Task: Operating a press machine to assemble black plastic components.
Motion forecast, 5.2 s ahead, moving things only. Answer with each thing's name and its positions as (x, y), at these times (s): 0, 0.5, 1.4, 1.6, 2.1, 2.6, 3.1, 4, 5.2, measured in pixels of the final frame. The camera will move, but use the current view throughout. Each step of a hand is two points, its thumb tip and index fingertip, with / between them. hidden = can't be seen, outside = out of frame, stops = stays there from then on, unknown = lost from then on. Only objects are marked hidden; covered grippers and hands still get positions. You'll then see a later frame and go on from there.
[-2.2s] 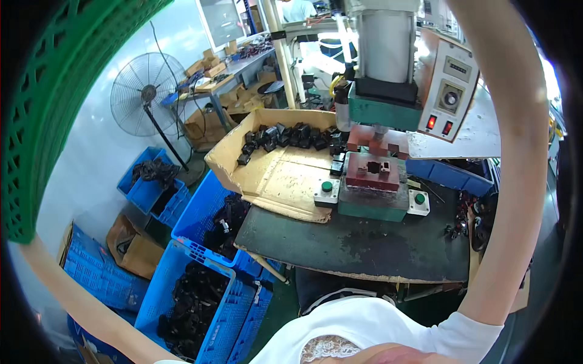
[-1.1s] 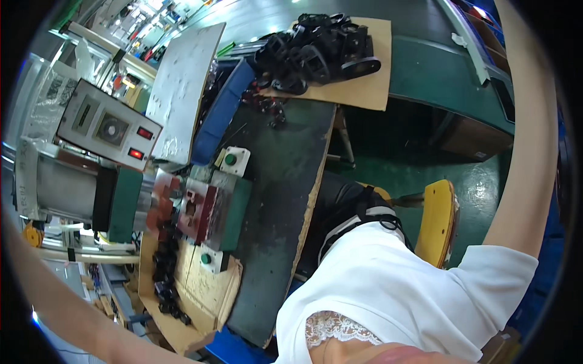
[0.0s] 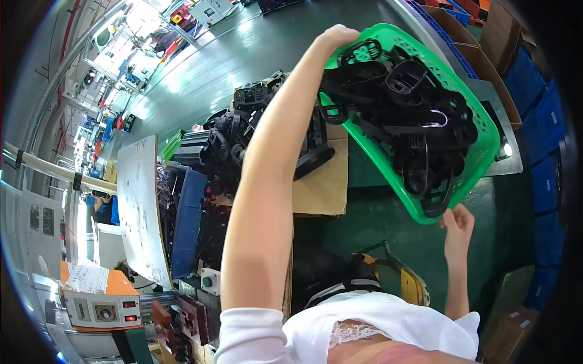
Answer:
green plastic basket of black parts: (412, 123) (409, 119) (398, 136) stops
black oval plastic housing: hidden hidden hidden hidden (212, 267) (190, 308) (188, 314) stops
black socket insert block: hidden hidden hidden hidden (201, 327) (200, 359) (209, 360) (197, 350) (184, 319)
left hand: (364, 39)/(352, 38) (399, 44)/(392, 40) (239, 355)/(233, 351) outside (212, 325)/(199, 321) (206, 360)/(198, 355) outside/(209, 354) (200, 355)/(197, 348) (191, 313)/(182, 309)
right hand: (446, 210)/(446, 213) (396, 201)/(393, 215) (293, 170)/(306, 159) (316, 170)/(324, 158) (213, 260)/(205, 257) (180, 297)/(177, 292) (190, 315)/(177, 308) (229, 194)/(227, 190) (199, 279)/(195, 274)

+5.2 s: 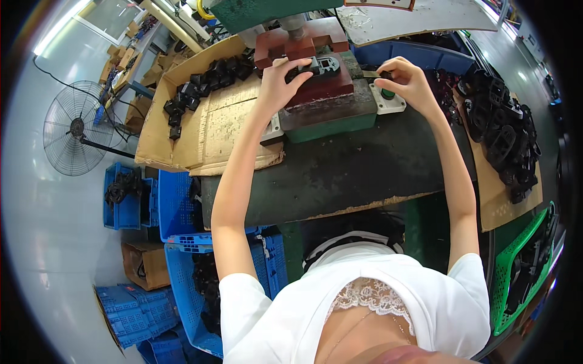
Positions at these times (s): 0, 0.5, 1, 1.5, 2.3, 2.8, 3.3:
small red rocker switch: (383, 75) (342, 57) (326, 62) (327, 60) (326, 62) (326, 62) hidden
left hand: (308, 75)/(306, 62) (278, 85)/(274, 69) (268, 122)/(262, 113) (272, 123)/(264, 119) (271, 124)/(266, 122) (271, 128)/(266, 128) (270, 129)/(264, 131)
right hand: (378, 81)/(380, 73) (340, 55)/(343, 55) (333, 61)/(333, 52) (333, 63)/(331, 55) (358, 62)/(349, 50) (393, 98)/(387, 76) (396, 98)/(393, 84)

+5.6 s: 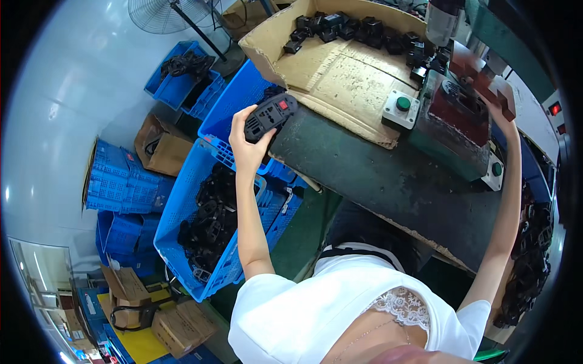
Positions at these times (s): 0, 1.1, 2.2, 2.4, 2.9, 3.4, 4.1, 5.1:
black socket insert block: hidden (289, 38) (403, 53) (418, 68) (456, 93) (459, 95) stops
small red rocker switch: hidden hidden hidden hidden (505, 123) (477, 104) stops
left hand: (274, 131)/(256, 108) (292, 49)/(288, 39) (392, 42)/(398, 48) (413, 72)/(417, 57) (454, 103)/(458, 84) (457, 105)/(461, 93) (431, 93)/(436, 84) (395, 116)/(389, 113)
right hand: (484, 96)/(478, 84) (524, 212)/(525, 210) (508, 205)/(513, 202) (509, 205)/(513, 199) (500, 125)/(501, 123) (474, 107)/(477, 97) (475, 109)/(477, 102) (490, 170)/(497, 164)

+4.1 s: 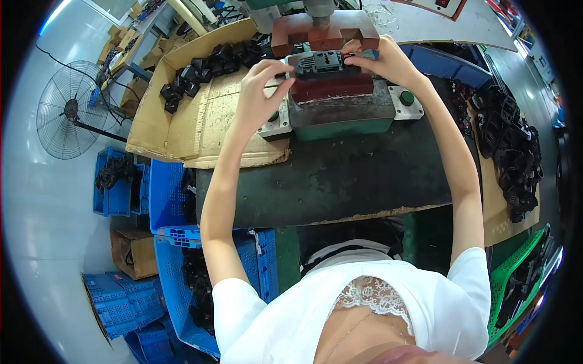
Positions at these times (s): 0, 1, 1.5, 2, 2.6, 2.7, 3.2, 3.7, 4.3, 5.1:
black oval plastic housing: (323, 63) (323, 63) (323, 63) (323, 63) (306, 67) (299, 72) (230, 119) (184, 144) (153, 188) hidden
black oval plastic housing: hidden hidden hidden (483, 130) (489, 101) (490, 93) (436, 83) (316, 85) (327, 69) (330, 62)
black socket insert block: (326, 60) (326, 60) (326, 60) (326, 60) (303, 67) (297, 72) (232, 117) (187, 142) (153, 188) hidden
small red rocker switch: (347, 56) (345, 59) (345, 59) (345, 59) (321, 60) (314, 66) (241, 101) (194, 134) (157, 179) hidden
left hand: (293, 82)/(291, 69) (276, 125)/(269, 126) (279, 123)/(271, 124) (282, 99)/(270, 83) (305, 85)/(290, 60) (298, 94)/(283, 62) (248, 132)/(221, 106) (194, 152)/(176, 132) (162, 198)/(144, 184) (235, 85)/(232, 78)
right hand: (349, 60)/(347, 51) (407, 103)/(409, 93) (413, 105)/(414, 96) (481, 137)/(487, 120) (503, 111)/(502, 99) (505, 103)/(500, 91) (373, 88)/(363, 83) (336, 119)/(315, 122) (357, 68)/(346, 67) (339, 46)/(336, 38)

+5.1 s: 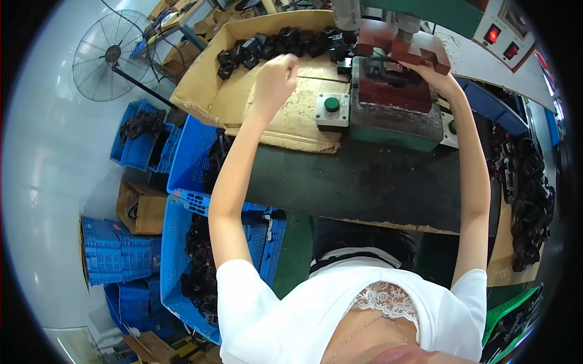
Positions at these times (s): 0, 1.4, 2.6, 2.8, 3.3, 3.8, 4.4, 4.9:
small red rocker switch: hidden hidden (482, 148) (468, 117) (410, 71) stops
left hand: (296, 69)/(295, 61) (392, 82)/(381, 59) (385, 76)/(383, 58) (383, 79)/(389, 65) (365, 81)/(369, 58) (323, 114)/(324, 104) (328, 112)/(326, 106) (330, 116)/(323, 116)
right hand: (403, 61)/(400, 52) (506, 163)/(507, 159) (481, 155)/(481, 146) (466, 124)/(468, 116) (410, 76)/(408, 66) (412, 76)/(408, 65) (450, 124)/(449, 110) (451, 130)/(454, 117)

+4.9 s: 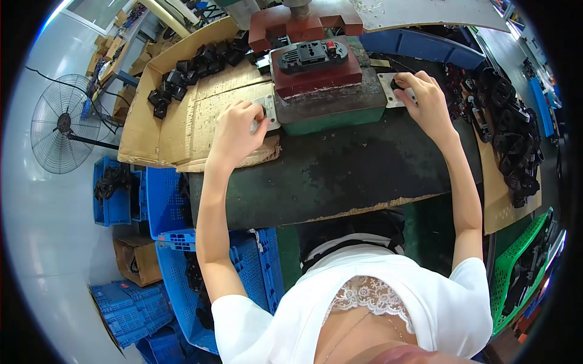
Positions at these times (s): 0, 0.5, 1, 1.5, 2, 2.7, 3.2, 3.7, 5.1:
black oval plastic housing: (312, 56) (312, 56) (312, 56) (312, 56) (312, 56) (312, 56) (239, 95) (169, 192) hidden
black oval plastic housing: hidden hidden hidden hidden hidden hidden (493, 92) (504, 93) (353, 42)
black socket insert block: (312, 53) (312, 53) (312, 53) (312, 53) (312, 53) (312, 53) (241, 93) (169, 193) hidden
small red rocker switch: (331, 46) (331, 46) (331, 46) (331, 46) (331, 46) (331, 46) (256, 81) (170, 180) hidden
right hand: (400, 90)/(399, 75) (430, 87)/(428, 83) (419, 98)/(418, 89) (402, 90)/(406, 84) (390, 80)/(399, 79) (498, 130)/(505, 118) (502, 110)/(503, 104) (516, 85)/(516, 76) (378, 28)/(374, 20)

